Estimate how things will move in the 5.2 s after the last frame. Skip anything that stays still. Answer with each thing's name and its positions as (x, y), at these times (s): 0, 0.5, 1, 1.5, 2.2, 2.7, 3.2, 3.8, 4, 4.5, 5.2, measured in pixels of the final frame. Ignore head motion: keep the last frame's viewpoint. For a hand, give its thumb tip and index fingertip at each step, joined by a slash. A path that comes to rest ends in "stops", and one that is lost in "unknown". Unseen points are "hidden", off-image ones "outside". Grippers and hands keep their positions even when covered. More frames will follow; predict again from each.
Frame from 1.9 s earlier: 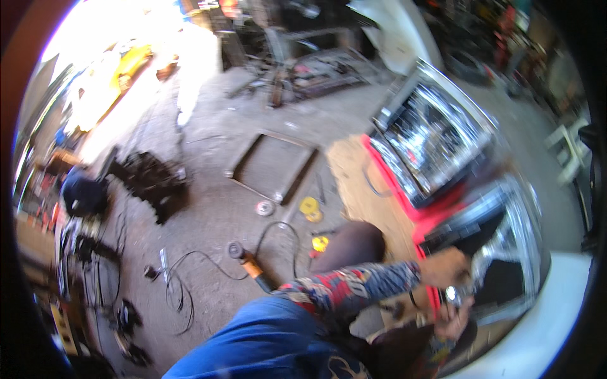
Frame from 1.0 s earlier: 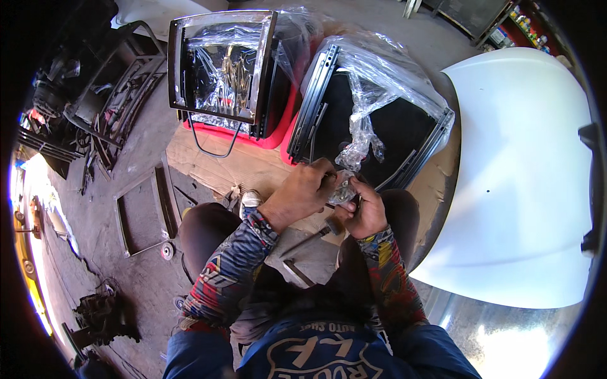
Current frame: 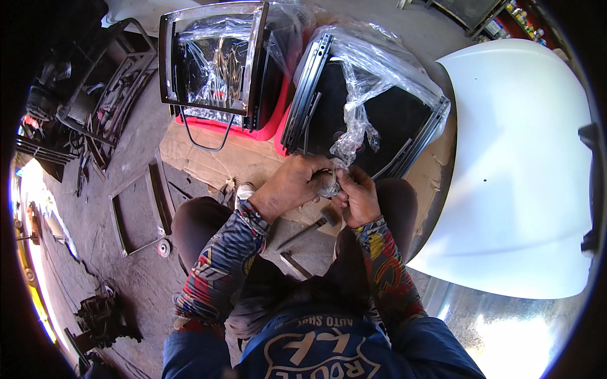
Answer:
small clear plastic hardware bag: (330, 185) (323, 168) (324, 166) (318, 163) (314, 164) (334, 178) (335, 172) (334, 166) (330, 166) (321, 167) (309, 174)
handful of small metal nuts: hidden hidden (313, 148) (299, 141) (298, 139) (284, 145) (284, 152) (285, 152) (289, 152) (284, 153) hidden
left hand: (328, 179)/(334, 169) (318, 152)/(320, 151) (314, 150)/(316, 147) (300, 141)/(302, 141) (299, 139)/(303, 143) (275, 132)/(294, 139) (259, 118)/(303, 134) (277, 142)/(304, 132) (287, 152)/(306, 135) (289, 139)/(300, 132) (295, 153)/(296, 156)
right hand: (340, 171)/(338, 171) (347, 161)/(339, 168) (336, 171)/(332, 179) (336, 177)/(329, 183) (334, 173)/(327, 180) (350, 178)/(332, 170) (351, 175)/(341, 177) (348, 171)/(340, 176) (347, 171)/(340, 177) (338, 173)/(332, 175) (331, 171)/(327, 178)

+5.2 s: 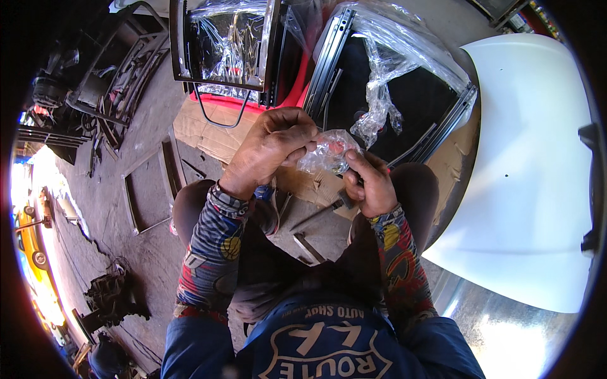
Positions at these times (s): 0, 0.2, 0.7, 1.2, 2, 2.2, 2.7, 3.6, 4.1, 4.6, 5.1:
small clear plastic hardware bag: (327, 153) (334, 146) (354, 133) (368, 145) (331, 135) (329, 135) (351, 131) (361, 131) (367, 137) (369, 140) (366, 151)
left hand: (312, 130)/(314, 133) (318, 129)/(318, 133) (299, 158)/(289, 158) (297, 179)/(298, 186) (325, 132)/(316, 140) (321, 133)/(321, 139) (335, 143)/(331, 143) (336, 129)/(338, 125) (336, 143)/(345, 125) (351, 135)/(343, 124) (361, 152)/(360, 142)
right hand: (351, 152)/(347, 159) (354, 149)/(349, 156) (375, 142)/(368, 147) (391, 151)/(379, 155) (351, 140)/(340, 153) (348, 155)/(343, 162) (366, 147)/(359, 149) (375, 146)/(372, 150) (389, 148)/(380, 153) unknown

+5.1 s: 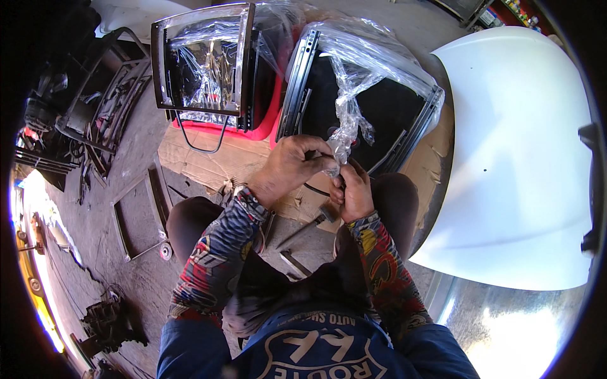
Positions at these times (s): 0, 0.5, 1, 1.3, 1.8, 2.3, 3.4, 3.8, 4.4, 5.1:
small clear plastic hardware bag: (334, 163) (330, 165) (321, 161) (305, 174) (282, 158) (273, 197) stops
welded rectangular steel frame: (141, 215) (141, 215) (141, 215) (141, 215) (141, 215) (141, 215) (141, 215) (141, 215) (143, 217) (162, 220)
left hand: (330, 165)/(329, 156) (328, 163)/(324, 158) (320, 149)/(317, 153) (317, 153)/(315, 157) (263, 122)/(266, 131) (258, 176)/(274, 173) (141, 168)/(151, 159) (183, 241)/(188, 240) (171, 229)/(159, 237) (192, 216)/(185, 229)
right hand: (341, 162)/(337, 163) (336, 167)/(333, 164) (341, 164)/(334, 162) (314, 176)/(311, 155) (280, 163)/(283, 167) (275, 192)/(286, 183) (283, 177)/(265, 170) (308, 204)/(301, 198) (311, 194)/(309, 190) (299, 197)/(300, 193)

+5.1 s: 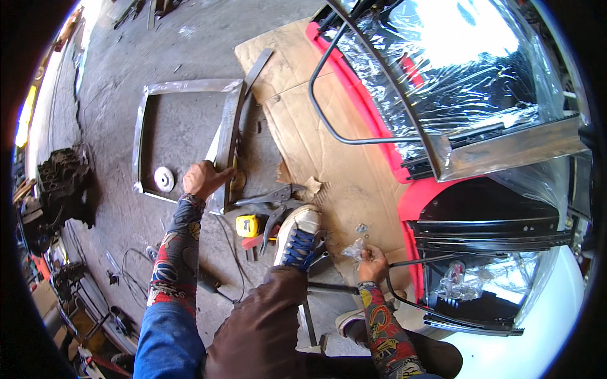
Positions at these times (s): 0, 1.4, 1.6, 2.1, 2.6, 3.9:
welded rectangular steel frame: (188, 144) (179, 207) (132, 298) hidden hidden (486, 280)
left hand: (233, 173)/(212, 176) (162, 255)/(165, 251) outside/(143, 358) unknown
right hand: (364, 252)/(368, 248) (369, 275)/(368, 271) (391, 292)/(387, 287) unknown

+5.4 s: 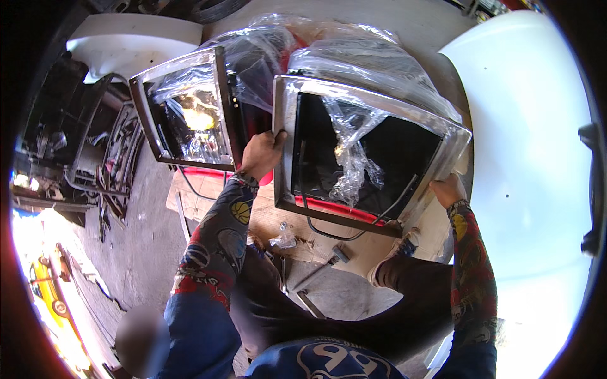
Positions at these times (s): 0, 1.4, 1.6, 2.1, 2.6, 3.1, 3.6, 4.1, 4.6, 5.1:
welded rectangular steel frame: (362, 156) (363, 148) (362, 149) (363, 151) (362, 154) (362, 154) (361, 157) (359, 156) (356, 149) (355, 146)
left hand: (285, 134)/(276, 144) (286, 123)/(277, 132) (287, 122)/(275, 133) (285, 121)/(275, 133) (284, 121)/(272, 132) (282, 122)/(269, 134) (280, 125)/(268, 135) (282, 127)/(275, 138) (286, 126)/(279, 136) (286, 122)/(280, 131)

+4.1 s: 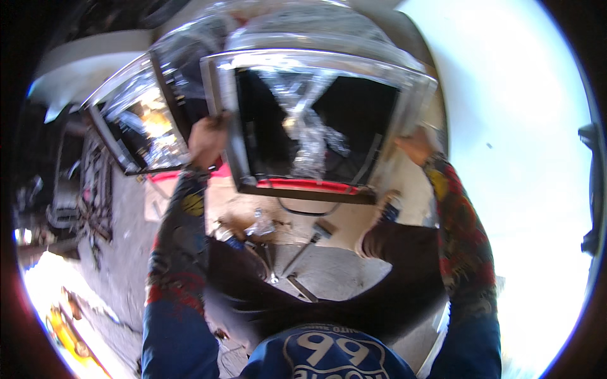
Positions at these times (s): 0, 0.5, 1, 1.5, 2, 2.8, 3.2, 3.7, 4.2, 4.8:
welded rectangular steel frame: (315, 126) (310, 119) (308, 116) (314, 116) (314, 125) (316, 118) (315, 117) (314, 121) (314, 120) (310, 125)
right hand: (395, 141)/(410, 137) (404, 139)/(405, 132) (407, 138)/(408, 133) (403, 141)/(405, 135) (398, 141)/(405, 139) (404, 140)/(408, 135) (404, 140)/(407, 136) (397, 141)/(402, 141) stops

